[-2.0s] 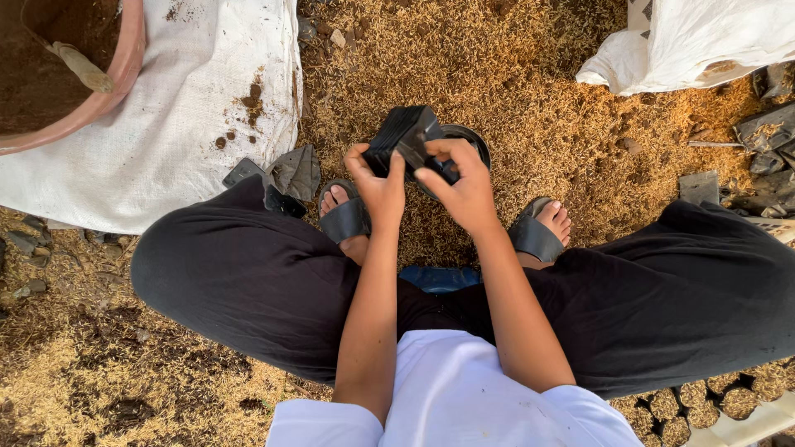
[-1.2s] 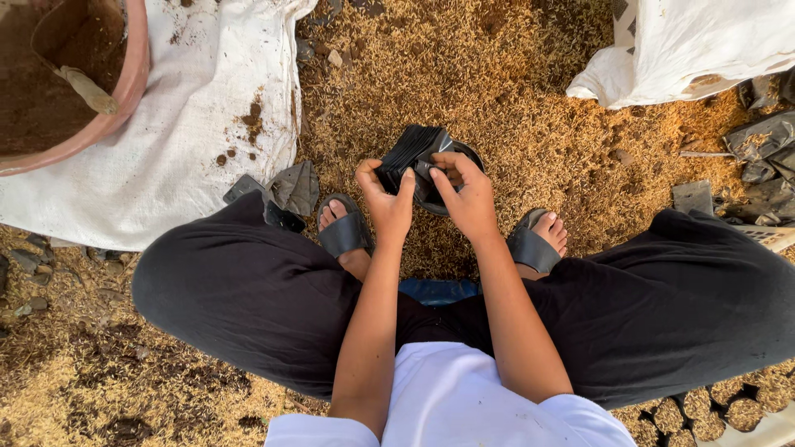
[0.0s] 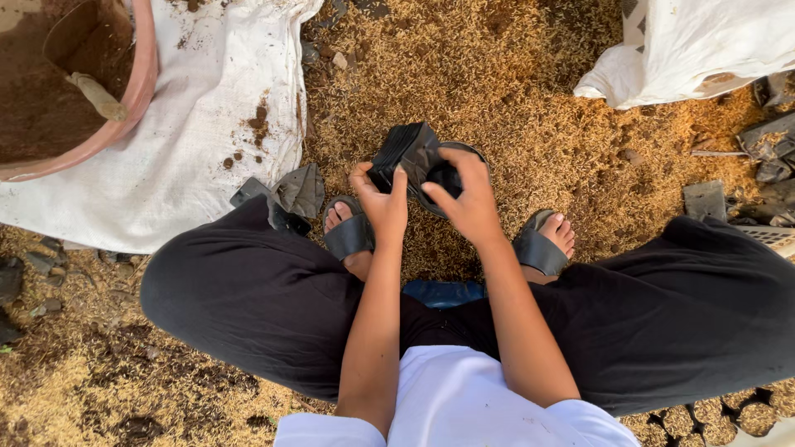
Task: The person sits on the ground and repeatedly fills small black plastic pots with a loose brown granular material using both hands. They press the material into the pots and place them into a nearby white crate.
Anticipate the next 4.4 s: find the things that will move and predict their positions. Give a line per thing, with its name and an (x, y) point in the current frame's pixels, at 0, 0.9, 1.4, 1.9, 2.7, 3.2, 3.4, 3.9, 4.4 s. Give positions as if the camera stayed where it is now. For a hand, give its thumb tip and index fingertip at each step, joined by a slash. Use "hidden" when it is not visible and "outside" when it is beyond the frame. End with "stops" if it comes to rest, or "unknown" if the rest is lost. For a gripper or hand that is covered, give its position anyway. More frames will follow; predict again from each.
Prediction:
stack of folded black plastic bags: (404, 155) (379, 154) (424, 155) (431, 152) (424, 156) (422, 170) (425, 165) (422, 160) (436, 165)
small black plastic bag: hidden hidden hidden hidden hidden (469, 157) (535, 135) hidden hidden
left hand: (398, 169)/(374, 163) (358, 167)/(343, 168) (403, 168)/(396, 148) (430, 186)/(407, 148) (421, 181)/(403, 152) (416, 178)/(401, 162) (411, 177)/(395, 161) (412, 171)/(396, 156) (434, 182)/(414, 156)
right hand: (428, 189)/(445, 156) (484, 170)/(494, 161) (415, 200)/(427, 154) (433, 178)/(440, 151) (426, 188)/(433, 162) (489, 145)/(490, 152) (549, 138)/(547, 140) (449, 175)/(466, 144) (438, 187)/(450, 157)

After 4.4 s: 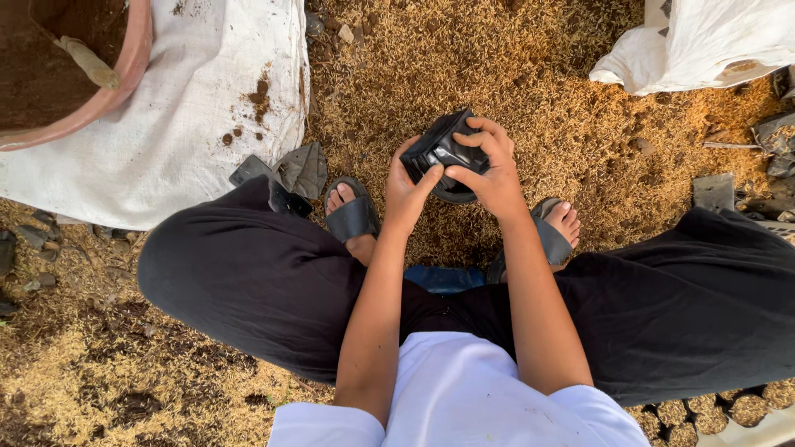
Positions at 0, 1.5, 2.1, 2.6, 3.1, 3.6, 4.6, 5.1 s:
stack of folded black plastic bags: (441, 148) (433, 149) (440, 154) (437, 150) (396, 145) (406, 136) (418, 138) (425, 139)
small black plastic bag: hidden hidden hidden (441, 162) (480, 137) hidden hidden hidden
left hand: (439, 165)/(419, 138) (433, 163)/(406, 143) (430, 165)/(411, 144) (429, 161)/(410, 140) (379, 149)/(361, 147) (393, 147)/(373, 139) (390, 144)/(385, 135) (394, 151)/(393, 133)
right hand: (443, 171)/(456, 140) (451, 164)/(455, 157) (459, 161)/(458, 162) (453, 162)/(452, 162) (504, 141)/(500, 146) (457, 162)/(476, 136) (429, 171)/(446, 142) (425, 169)/(435, 150)

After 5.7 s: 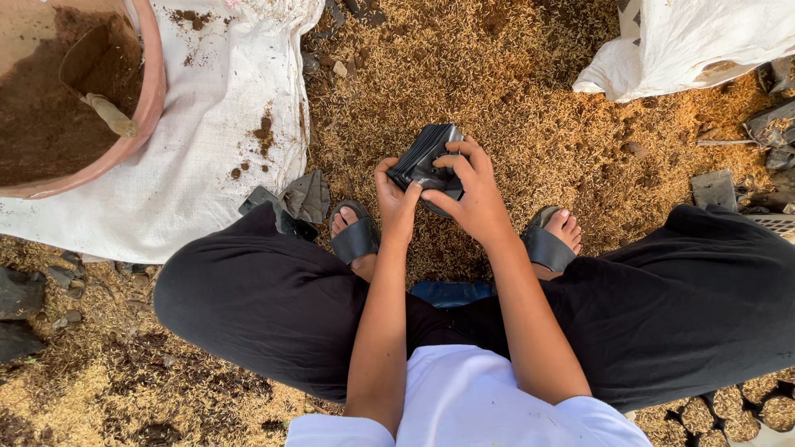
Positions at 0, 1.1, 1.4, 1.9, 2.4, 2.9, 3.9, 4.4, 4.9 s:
stack of folded black plastic bags: (426, 158) (420, 161) (422, 162) (423, 166) (418, 164) (381, 168) (431, 170) stops
left hand: (417, 182)/(397, 159) (415, 174)/(395, 169) (427, 176)/(399, 167) (416, 179)/(395, 168) (409, 174)/(391, 169) (364, 171)/(342, 177) (414, 175)/(403, 158) (419, 180)/(405, 160) (422, 173)/(401, 162)
right hand: (422, 198)/(439, 165) (425, 197)/(435, 161) (440, 179)/(449, 157) (439, 171)/(442, 163) (431, 183)/(431, 170) (531, 131)/(528, 132) (423, 192)/(430, 170) (436, 176)/(438, 163) (440, 180)/(444, 174)

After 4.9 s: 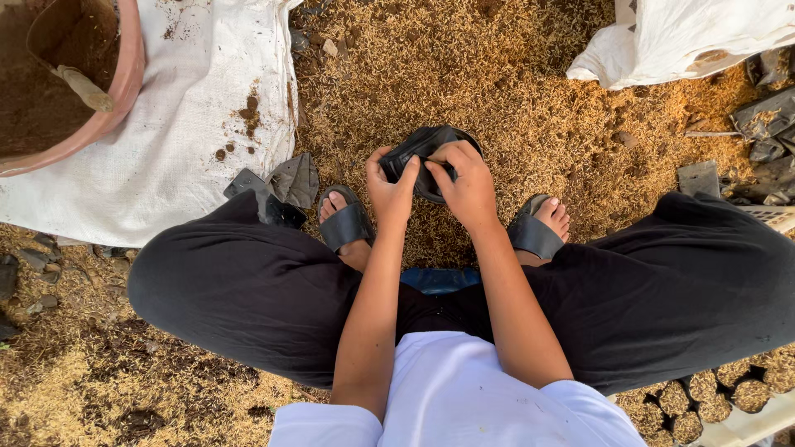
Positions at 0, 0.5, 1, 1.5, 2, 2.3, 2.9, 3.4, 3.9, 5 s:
stack of folded black plastic bags: (416, 154) (419, 152) (415, 167) (407, 171) (410, 174) (418, 167) (406, 151) (425, 147) (431, 149) (428, 153)
left hand: (413, 159)/(392, 148) (421, 158)/(397, 148) (416, 159)/(398, 156) (408, 160)/(392, 160) (406, 165)/(389, 167) (407, 163)/(389, 160) (389, 153)/(370, 151) (414, 166)/(409, 134) (431, 167)/(416, 135) (399, 154)/(413, 147)
right hand: (431, 167)/(435, 160) (445, 158)/(450, 160) (439, 169)/(439, 157) (431, 174)/(427, 162) (431, 158)/(434, 147) (471, 131)/(467, 130) (441, 158)/(467, 129) (418, 183)/(438, 140) (440, 170)/(451, 155) (423, 179)/(435, 152)

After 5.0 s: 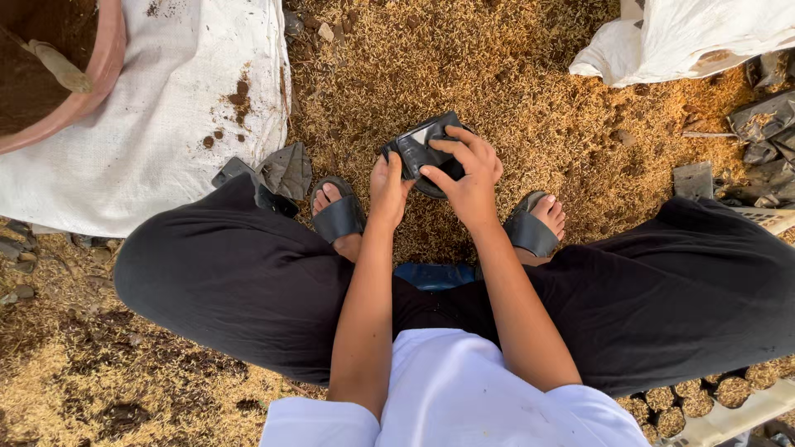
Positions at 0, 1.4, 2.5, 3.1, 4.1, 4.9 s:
stack of folded black plastic bags: (425, 145) (425, 149) (415, 150) (411, 150) (391, 140) (422, 143)
left hand: (395, 145)/(408, 139) (418, 154)/(410, 148) (418, 156)/(409, 148) (406, 151)/(403, 149) (376, 144)/(374, 141) (407, 152)/(403, 136)
right hand: (419, 172)/(432, 145) (428, 170)/(435, 144) (442, 147)/(446, 146) (463, 137)/(464, 137) (464, 142)/(477, 139) (426, 161)/(436, 144)

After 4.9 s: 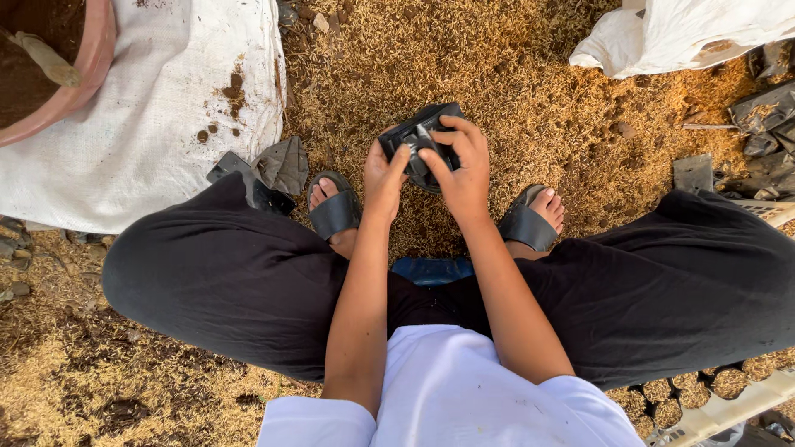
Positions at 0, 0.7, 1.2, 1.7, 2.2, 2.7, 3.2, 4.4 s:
stack of folded black plastic bags: (420, 137) (417, 145) (398, 133) (422, 135) (419, 138) (362, 133) (419, 138) (412, 139)
left hand: (405, 146)/(400, 129) (399, 158)/(382, 142) (377, 147)/(361, 129) (412, 150)/(393, 121) (424, 155)/(399, 129) (352, 141)/(333, 129) (389, 145)/(392, 126) (420, 149)/(395, 128)
right hand: (424, 154)/(434, 137) (506, 106)/(504, 116) (446, 139)/(466, 118) (431, 151)/(435, 140) (432, 150)/(442, 140) (465, 145)/(473, 133) (407, 175)/(434, 123) (427, 149)/(436, 131)

